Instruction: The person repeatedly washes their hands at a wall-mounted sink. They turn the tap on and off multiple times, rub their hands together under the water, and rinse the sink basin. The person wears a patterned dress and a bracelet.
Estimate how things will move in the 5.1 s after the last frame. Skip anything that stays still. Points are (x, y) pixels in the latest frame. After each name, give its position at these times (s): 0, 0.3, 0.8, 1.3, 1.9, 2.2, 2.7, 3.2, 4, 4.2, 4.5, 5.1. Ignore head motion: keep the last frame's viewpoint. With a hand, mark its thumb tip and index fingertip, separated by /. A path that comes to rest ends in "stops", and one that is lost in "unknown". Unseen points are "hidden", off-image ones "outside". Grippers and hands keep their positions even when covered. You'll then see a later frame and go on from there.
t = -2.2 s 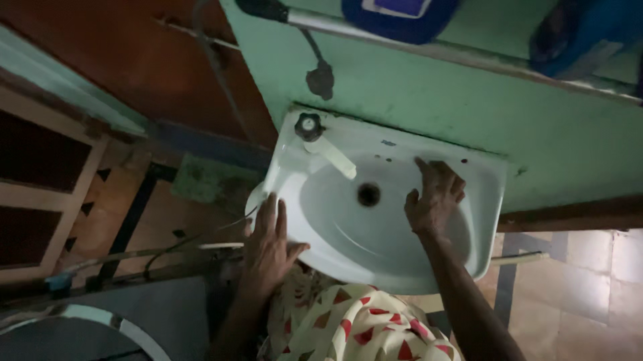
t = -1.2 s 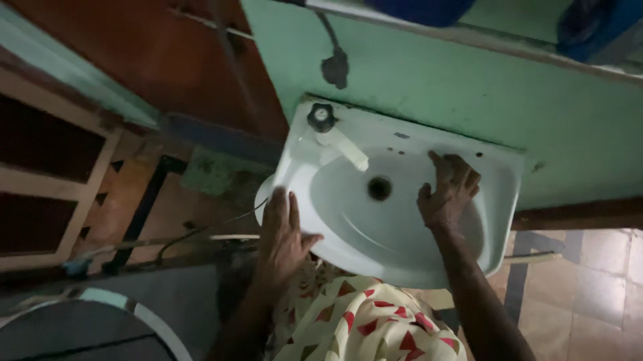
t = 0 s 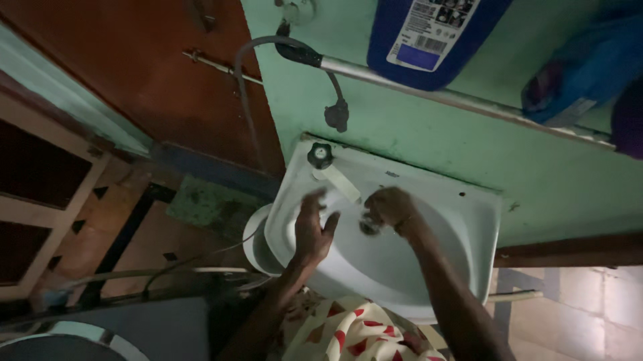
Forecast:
left hand: (337, 215)/(325, 192) (347, 197)/(337, 186) (345, 204)/(346, 197) (345, 204)/(344, 190) (345, 203)/(335, 185) (353, 216)/(323, 183) (350, 221)/(321, 180) (353, 202)/(329, 160) (331, 170)/(326, 148) (334, 170)/(332, 143) (332, 169)/(318, 140) (324, 176)/(319, 158)
right hand: (370, 204)/(366, 206) (359, 173)/(350, 171) (346, 186)/(340, 179) (357, 200)/(351, 201) (344, 190)/(344, 186) (348, 190)/(344, 183) (349, 191)/(345, 184) (349, 192)/(347, 184) (350, 189)/(348, 185) (350, 188)/(349, 185) (364, 190)/(353, 192) (366, 193)/(364, 198)

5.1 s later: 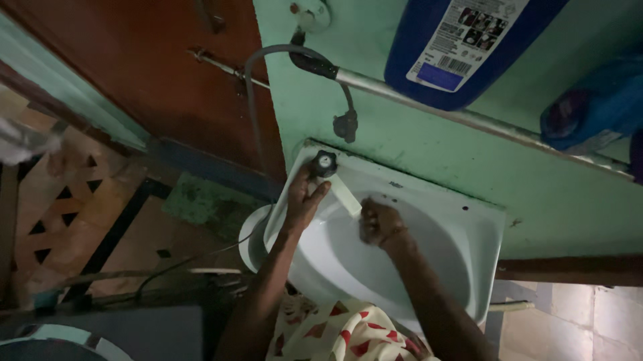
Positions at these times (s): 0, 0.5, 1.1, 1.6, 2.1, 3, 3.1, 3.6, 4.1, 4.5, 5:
left hand: (329, 183)/(325, 164) (335, 172)/(341, 155) (330, 193)/(315, 169) (341, 222)/(336, 205) (345, 210)/(349, 212) (359, 215)/(354, 194) (358, 215)/(353, 194) (354, 216)/(354, 197) (356, 216)/(354, 199) (356, 216)/(354, 198) (355, 214)/(356, 207)
right hand: (368, 200)/(366, 204) (364, 160)/(350, 154) (360, 212)/(349, 213) (375, 206)/(371, 209) (382, 185)/(372, 183) (355, 219)/(359, 202) (354, 217)/(358, 204) stops

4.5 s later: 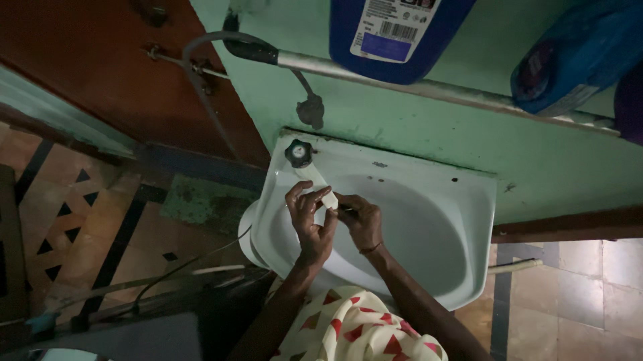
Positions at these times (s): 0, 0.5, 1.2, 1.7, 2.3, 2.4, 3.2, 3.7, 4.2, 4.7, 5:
left hand: (333, 206)/(328, 189) (333, 204)/(334, 198) (320, 210)/(307, 202) (314, 188)/(321, 190) (306, 184)/(295, 159) (307, 186)/(300, 161) (300, 193)/(295, 167) (300, 191)/(297, 158) (300, 194)/(296, 161) stops
right hand: (335, 210)/(337, 196) (336, 210)/(338, 196) (351, 193)/(345, 193) (316, 191)/(316, 161) (312, 198)/(301, 158) (310, 197)/(301, 167) (313, 192)/(326, 180) (314, 164)/(311, 187) (344, 204)/(340, 206) (350, 178)/(347, 186) (308, 143)/(308, 145)

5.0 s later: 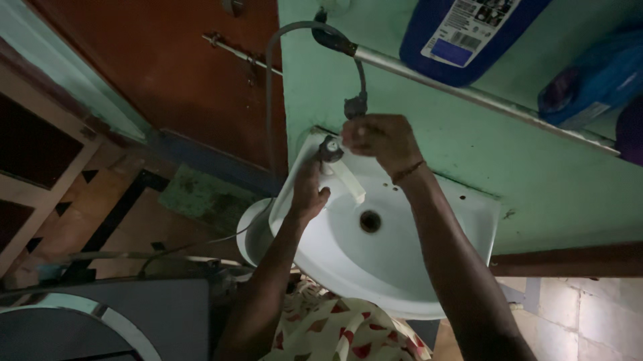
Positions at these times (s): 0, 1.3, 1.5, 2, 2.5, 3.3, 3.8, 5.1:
left hand: (326, 188)/(323, 154) (326, 187)/(320, 154) (327, 188)/(322, 158) (326, 246)/(318, 219) (325, 248)/(319, 237) (339, 245)/(320, 209) (344, 241)/(331, 197) (323, 232)/(314, 190)
right hand: (354, 131)/(354, 134) (409, 194)/(395, 177) (465, 222)/(466, 200) (447, 296)/(445, 272) (411, 296)/(404, 272) (422, 292)/(411, 273) (416, 289)/(413, 271) (371, 251)/(366, 249)

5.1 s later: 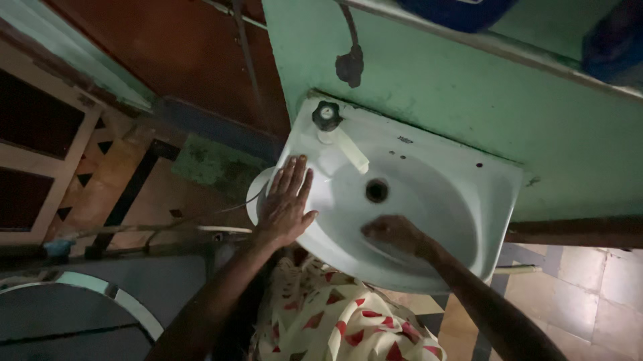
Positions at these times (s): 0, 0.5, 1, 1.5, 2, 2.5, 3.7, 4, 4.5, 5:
left hand: (317, 214)/(307, 169) (318, 213)/(305, 161) (312, 203)/(307, 157) (316, 205)/(305, 158) (318, 208)/(304, 161) (309, 210)/(304, 162) (309, 213)/(304, 164) (311, 214)/(305, 164) (308, 204)/(303, 163) (307, 209)/(304, 166)
right hand: (370, 234)/(365, 230) (335, 211)/(332, 218) (327, 205)/(320, 206) (331, 198)/(320, 207) (337, 221)/(335, 221) (344, 214)/(339, 219) (381, 250)/(384, 246) (383, 235)/(390, 238) (332, 202)/(328, 209) (332, 206)/(331, 204)

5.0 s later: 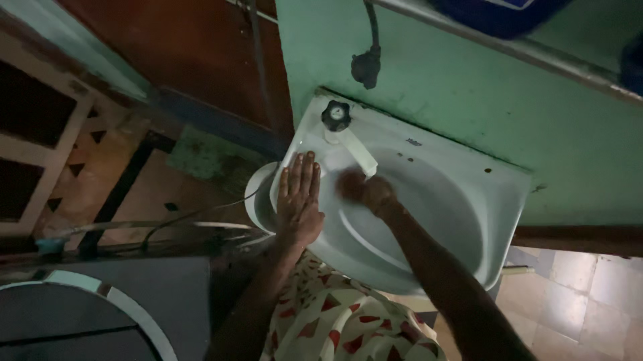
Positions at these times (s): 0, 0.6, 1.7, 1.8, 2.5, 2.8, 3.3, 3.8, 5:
left hand: (314, 207)/(312, 163) (315, 200)/(313, 159) (313, 204)/(312, 160) (311, 205)/(312, 161) (361, 251)/(355, 237) (356, 234)/(343, 196) (362, 246)/(350, 208) (341, 215)/(330, 178) (403, 184)/(408, 153)
right hand: (338, 203)/(336, 201) (335, 194)/(333, 196) (342, 199)/(334, 194) (341, 198)/(334, 190) (385, 246)/(391, 229) (372, 241)/(370, 217) (384, 243)/(399, 218) (393, 241)/(412, 212) (406, 176)/(461, 160)

